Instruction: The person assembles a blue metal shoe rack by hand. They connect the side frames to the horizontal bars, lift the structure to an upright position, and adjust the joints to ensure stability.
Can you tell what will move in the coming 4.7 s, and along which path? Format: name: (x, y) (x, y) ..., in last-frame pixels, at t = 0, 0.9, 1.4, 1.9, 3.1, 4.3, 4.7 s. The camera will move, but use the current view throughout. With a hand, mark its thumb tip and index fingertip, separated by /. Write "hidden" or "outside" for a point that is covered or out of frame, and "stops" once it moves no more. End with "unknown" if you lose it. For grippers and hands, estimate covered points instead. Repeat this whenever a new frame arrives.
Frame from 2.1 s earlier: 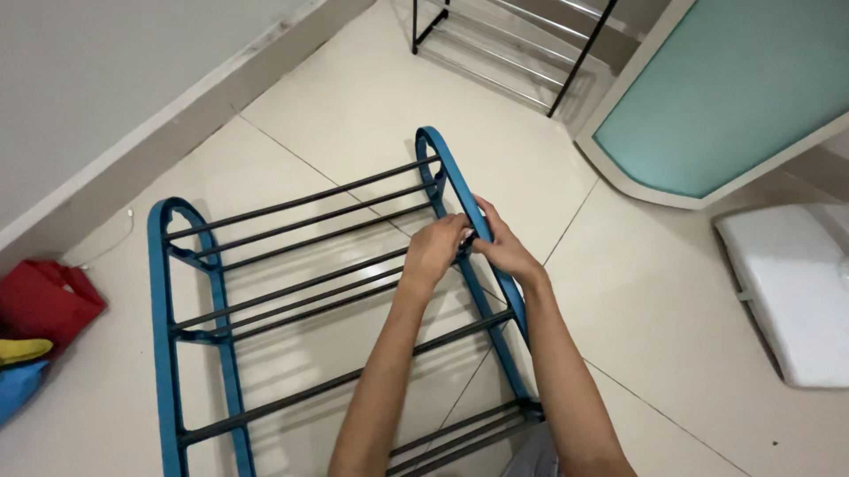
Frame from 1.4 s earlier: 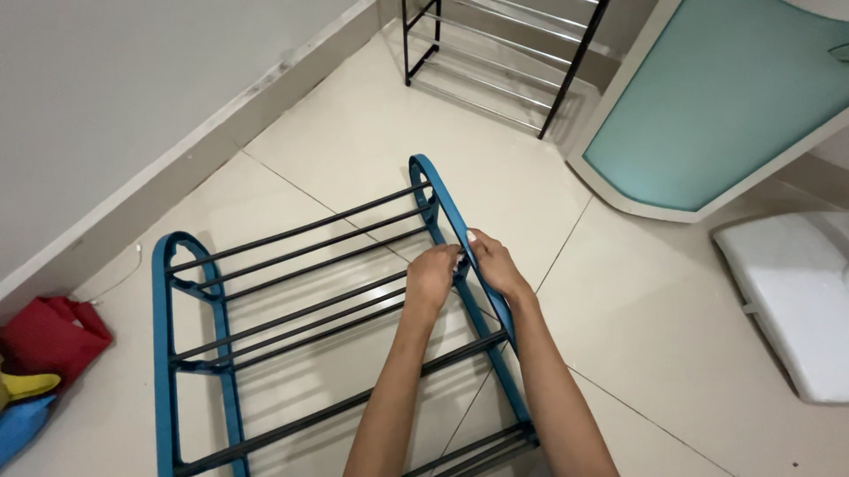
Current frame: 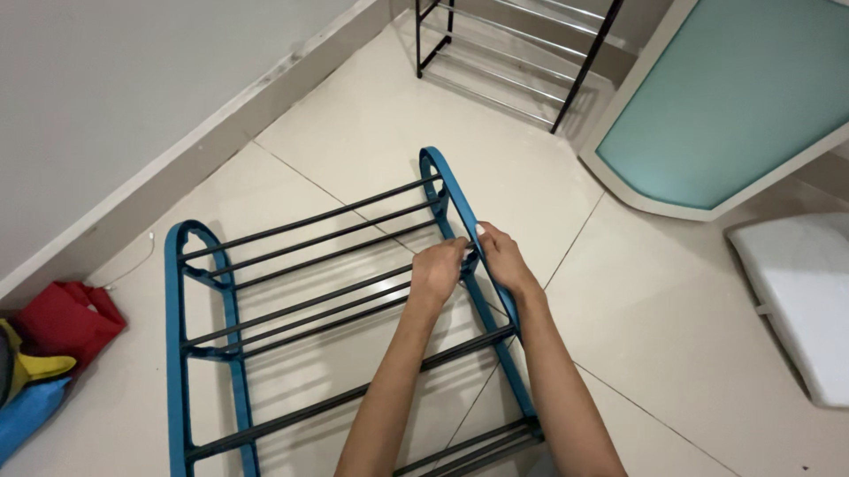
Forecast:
blue shoe rack with black bars: (348, 344) (346, 344) (348, 345) (354, 350) (370, 351) (373, 345) (375, 346)
left hand: (457, 251)/(461, 249) (456, 252)/(465, 244) (456, 255)/(463, 245) (303, 276)/(305, 271) (213, 298)/(179, 274) (209, 299)/(181, 275) (203, 298)/(180, 278)
right hand: (482, 230)/(471, 226) (481, 230)/(470, 227) (476, 230)/(472, 225) (439, 254)/(431, 228) (221, 279)/(220, 273) (234, 276)/(216, 269) (379, 217)/(365, 211)

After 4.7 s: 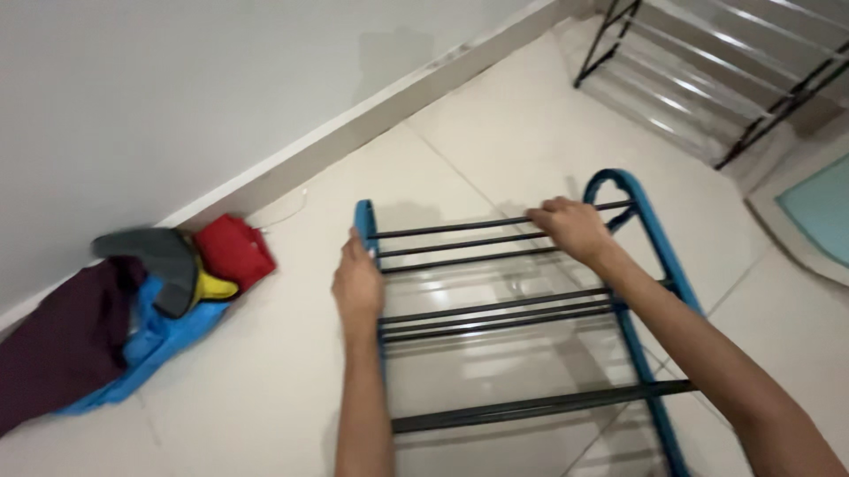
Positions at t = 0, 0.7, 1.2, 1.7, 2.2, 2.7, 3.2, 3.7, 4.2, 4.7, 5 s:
blue shoe rack with black bars: (517, 347) (493, 333) (478, 324) (483, 325) (484, 332) (505, 329) (511, 303) (527, 283) stops
left hand: (368, 254)/(351, 230) (559, 235)/(565, 204) (609, 209)/(606, 212) (612, 206)/(616, 204) (570, 235)/(563, 210) (406, 293)/(414, 272) (386, 261)/(397, 239) (375, 269)/(366, 242) (380, 281)/(371, 253) stops
right hand: (547, 223)/(531, 213) (631, 229)/(644, 197) (633, 233)/(644, 199) (635, 229)/(645, 195) (620, 215)/(634, 187) (610, 280)/(636, 242) (607, 275)/(621, 229) (534, 280)/(551, 240) (408, 333)/(405, 325) stops

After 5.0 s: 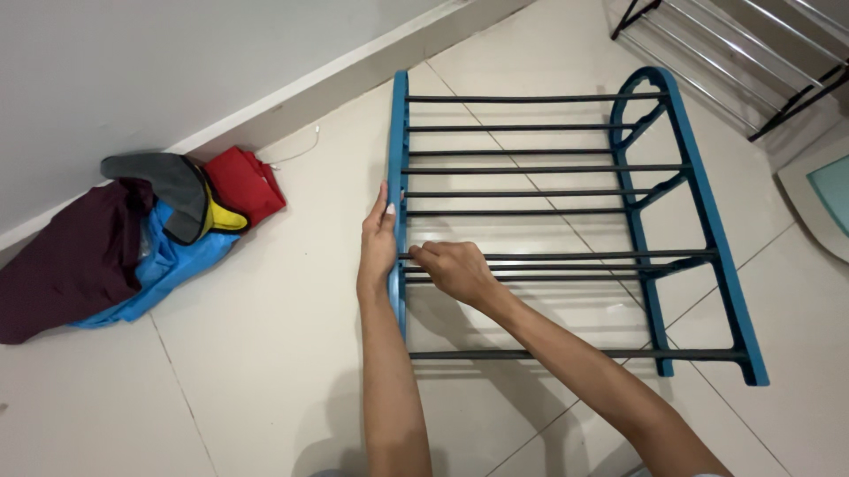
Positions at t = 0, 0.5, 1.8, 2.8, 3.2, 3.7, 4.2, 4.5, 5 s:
blue shoe rack with black bars: (544, 225) (541, 224) (539, 221) (508, 240) (468, 243) (471, 241) (468, 242) (474, 242) (476, 237)
left hand: (391, 210)/(385, 181) (389, 208)/(384, 179) (399, 209)/(381, 180) (546, 264)/(535, 272) (605, 253)/(616, 249) (609, 243)/(605, 247) (605, 245)/(601, 250) (607, 242)/(606, 247) (623, 245)/(625, 238)
right hand: (425, 260)/(413, 252) (416, 263)/(408, 256) (540, 259)/(539, 249) (681, 242)/(675, 213) (641, 240)/(645, 211) (640, 240)/(639, 209) (640, 236)/(640, 204) stops

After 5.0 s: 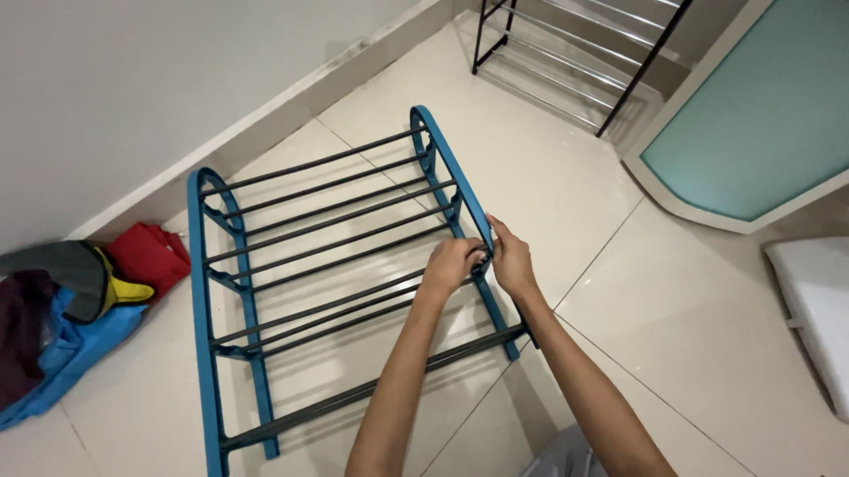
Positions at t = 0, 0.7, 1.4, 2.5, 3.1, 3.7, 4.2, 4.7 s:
blue shoe rack with black bars: (352, 278) (350, 283) (348, 267) (399, 231) (404, 212) (405, 214) (399, 208) (404, 218)
left hand: (483, 255)/(484, 248) (474, 253)/(481, 246) (350, 295)/(341, 293) (281, 298)/(279, 271) (277, 265)/(279, 249) (289, 266)/(275, 246) (283, 275)/(260, 246) (401, 290)/(408, 283)
right hand: (498, 240)/(488, 213) (494, 236)/(488, 213) (485, 229)/(488, 209) (336, 344)/(332, 329) (317, 318)/(322, 311) (308, 316)/(312, 314) (422, 283)/(414, 275) (561, 234)/(558, 217)

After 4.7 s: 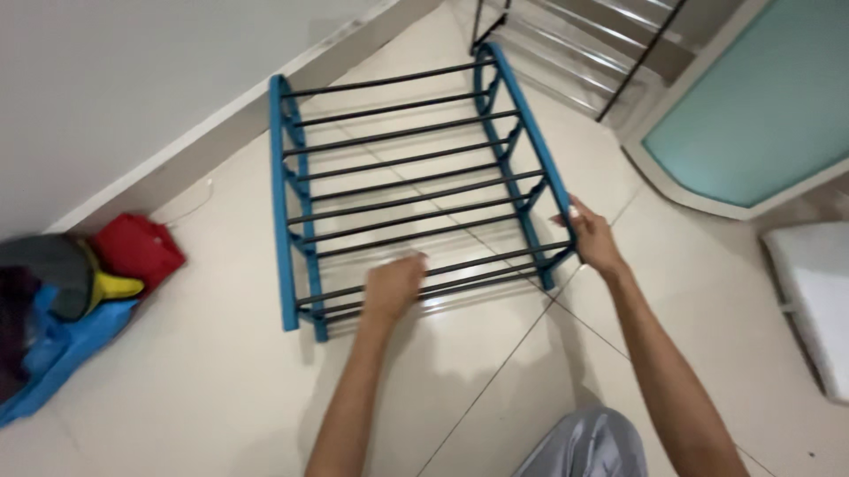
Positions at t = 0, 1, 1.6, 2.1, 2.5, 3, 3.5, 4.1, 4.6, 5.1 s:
blue shoe rack with black bars: (418, 196) (365, 220) (366, 220) (365, 220) (363, 219) (363, 219) (362, 218) (365, 220) stops
left hand: (419, 267)/(425, 261) (530, 256)/(529, 254) (528, 254)/(530, 254) (529, 251)/(528, 256) (533, 256)/(526, 253) (528, 255)/(524, 254) (521, 256)/(521, 253) (525, 257)/(520, 253) (313, 252)/(307, 230) (236, 255)/(200, 248)
right hand: (573, 211)/(569, 194) (532, 217)/(522, 202) (536, 213)/(522, 200) (533, 214)/(521, 200) (531, 216)/(520, 204) (530, 218)/(519, 206) (531, 216)/(519, 206) (529, 216)/(518, 206) (499, 191)/(509, 186) (509, 179)/(518, 181)

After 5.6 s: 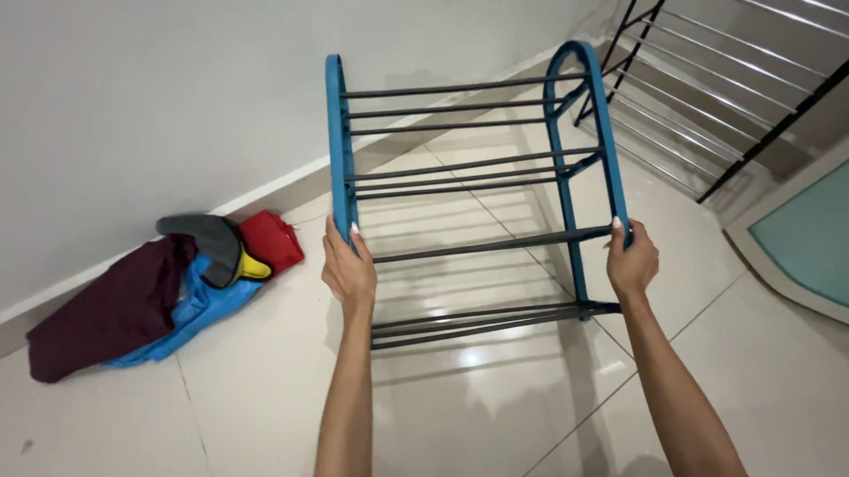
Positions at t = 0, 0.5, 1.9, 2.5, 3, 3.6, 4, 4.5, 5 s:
blue shoe rack with black bars: (471, 205) (474, 188) (474, 190) (490, 175) (501, 182) (522, 167) (484, 167) (464, 182) (463, 198)
left hand: (352, 228)/(328, 213) (341, 236)/(319, 218) (310, 204)/(331, 204) (426, 257)/(418, 240) (385, 209)/(358, 172) (398, 123)/(423, 128) (496, 188)/(503, 179) (487, 169)/(486, 165) (592, 195)/(567, 206)
right hand: (616, 219)/(625, 219) (596, 167)/(644, 133) (499, 216)/(512, 203) (415, 227)/(446, 168) (442, 219)/(473, 161) (570, 211)/(595, 137) (640, 155)/(671, 94) (644, 144)/(667, 94) (721, 161)/(759, 119)

